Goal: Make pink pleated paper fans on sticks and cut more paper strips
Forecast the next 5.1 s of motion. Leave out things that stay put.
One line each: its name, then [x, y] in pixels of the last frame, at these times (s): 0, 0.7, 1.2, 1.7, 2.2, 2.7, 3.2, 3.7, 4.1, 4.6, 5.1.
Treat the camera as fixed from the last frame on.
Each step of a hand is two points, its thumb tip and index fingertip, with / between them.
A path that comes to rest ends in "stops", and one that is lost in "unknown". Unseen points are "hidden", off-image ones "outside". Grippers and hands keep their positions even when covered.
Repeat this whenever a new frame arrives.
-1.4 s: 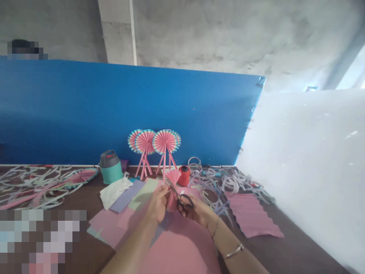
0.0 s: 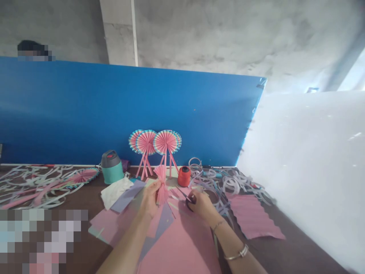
black-handled scissors: [188, 199] [190, 205] [191, 210] stops
plain pink pleated paper fan: [162, 184] [174, 189] [147, 175] [170, 188] [176, 193] [176, 194] [176, 200] [174, 195] stops
left hand: [162, 182]/[163, 183] [170, 186]/[174, 186] [151, 181]/[152, 178] [170, 186]/[166, 181] [179, 195]/[174, 183] [177, 198]/[174, 186] [179, 197]/[178, 196] [175, 192]/[173, 191] [174, 190]/[172, 190] [178, 195]/[178, 193] [176, 198]/[175, 194]
right hand: [190, 202]/[189, 199] [177, 200]/[175, 199] [184, 198]/[180, 197] [182, 194]/[179, 189] [178, 201]/[178, 193] [185, 196]/[185, 195] [185, 190]/[182, 191] [187, 190]/[189, 196] [187, 189]/[188, 196] [177, 201]/[176, 200] [180, 199]/[179, 199]

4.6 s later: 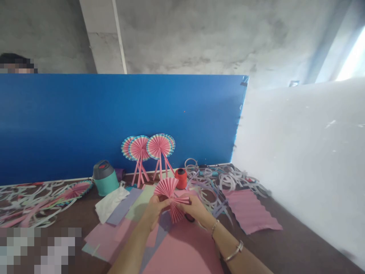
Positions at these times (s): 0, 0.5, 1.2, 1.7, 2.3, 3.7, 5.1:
plain pink pleated paper fan: [172, 199] [170, 201] [170, 205] [168, 208] [165, 201] [165, 199] hidden
left hand: [174, 199]/[174, 197] [172, 202]/[172, 199] [169, 207]/[169, 202] [166, 212]/[170, 203] [165, 203]/[166, 198] [164, 199]/[163, 193] unknown
right hand: [174, 205]/[174, 204] [178, 203]/[176, 203] [182, 203]/[179, 205] [180, 200]/[175, 199] [179, 201]/[180, 204] [186, 194]/[182, 194] [198, 190]/[196, 190]

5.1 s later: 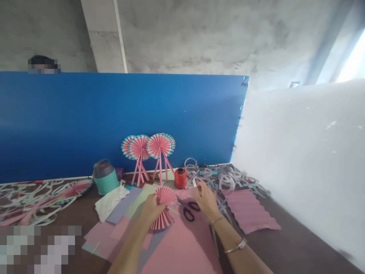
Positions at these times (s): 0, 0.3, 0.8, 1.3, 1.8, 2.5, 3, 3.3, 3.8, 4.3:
thin roll of white tape: [198, 182] [184, 186] [180, 199] [177, 191] [180, 191] [182, 190] [186, 190] [188, 190] [193, 182] [194, 182]
strip of white double-sided tape: hidden hidden hidden hidden hidden hidden [172, 191] [171, 191] [171, 190] [182, 185]
right hand: [197, 190]/[195, 189] [186, 193]/[183, 192] [184, 197]/[181, 192] [180, 198]/[178, 206] [183, 196]/[183, 202] [185, 195]/[183, 201] [186, 192]/[185, 199] [185, 191]/[184, 197] [192, 193]/[189, 182] [188, 190]/[186, 193]

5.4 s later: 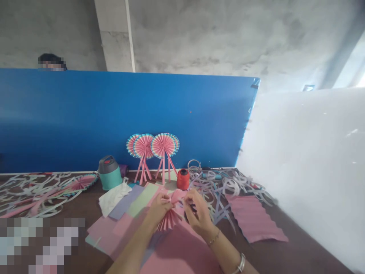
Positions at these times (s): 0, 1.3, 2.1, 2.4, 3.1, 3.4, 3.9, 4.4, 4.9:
plain pink pleated paper fan: [171, 210] [166, 228] [167, 227] [166, 228] [166, 228] [163, 224] [175, 207] [178, 211] [182, 216]
strip of white double-sided tape: [184, 205] [178, 222] [178, 220] [177, 222] [178, 223] [179, 215] [179, 194] [184, 198] [190, 200]
left hand: [174, 205]/[169, 200] [174, 232]/[180, 222] [175, 228]/[177, 219] [177, 229]/[177, 221] [176, 232]/[176, 224] [171, 226]/[171, 217] [178, 204]/[175, 197] [184, 207]/[180, 200] [189, 213]/[184, 205]
right hand: [186, 202]/[186, 206] [185, 223]/[183, 226] [183, 221]/[184, 223] [183, 226]/[180, 223] [184, 229]/[183, 216] [185, 214]/[188, 210] [176, 202]/[176, 213] [181, 198]/[183, 203] [203, 182]/[199, 191]

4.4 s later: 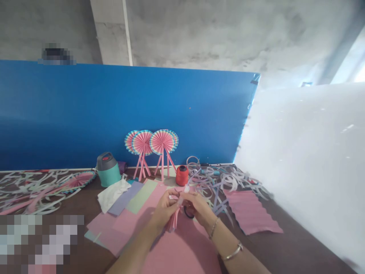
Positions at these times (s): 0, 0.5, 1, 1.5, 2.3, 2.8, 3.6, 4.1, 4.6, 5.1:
left hand: [184, 203]/[179, 195] [188, 208]/[183, 200] [185, 204]/[181, 199] [187, 210]/[186, 209] [182, 203]/[181, 207] [182, 201]/[179, 206] [178, 199]/[178, 204] [178, 200]/[178, 205] [179, 200]/[177, 205] [177, 197]/[176, 202]
right hand: [181, 194]/[183, 198] [202, 177]/[198, 186] [184, 188]/[185, 188] [188, 188]/[191, 184] [187, 185]/[191, 186] [187, 186]/[191, 186] [181, 196]/[180, 203] [181, 197]/[180, 204] [180, 198]/[179, 203] [187, 190]/[186, 193]

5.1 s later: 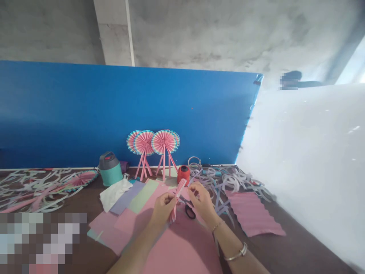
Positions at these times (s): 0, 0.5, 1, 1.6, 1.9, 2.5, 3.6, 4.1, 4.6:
strip of white double-sided tape: [181, 187] hidden hidden [194, 183] [217, 180] hidden hidden hidden hidden
left hand: [178, 197]/[178, 202] [179, 199]/[178, 205] [179, 199]/[178, 205] [180, 198]/[178, 204] [177, 195]/[177, 200] [179, 199]/[181, 194] unknown
right hand: [189, 190]/[188, 193] [180, 195]/[179, 198] [180, 195]/[179, 198] [205, 181]/[202, 183] [219, 178]/[214, 182] [176, 198]/[176, 198] [178, 198]/[178, 200] [178, 197]/[180, 204] [180, 201]/[176, 200]

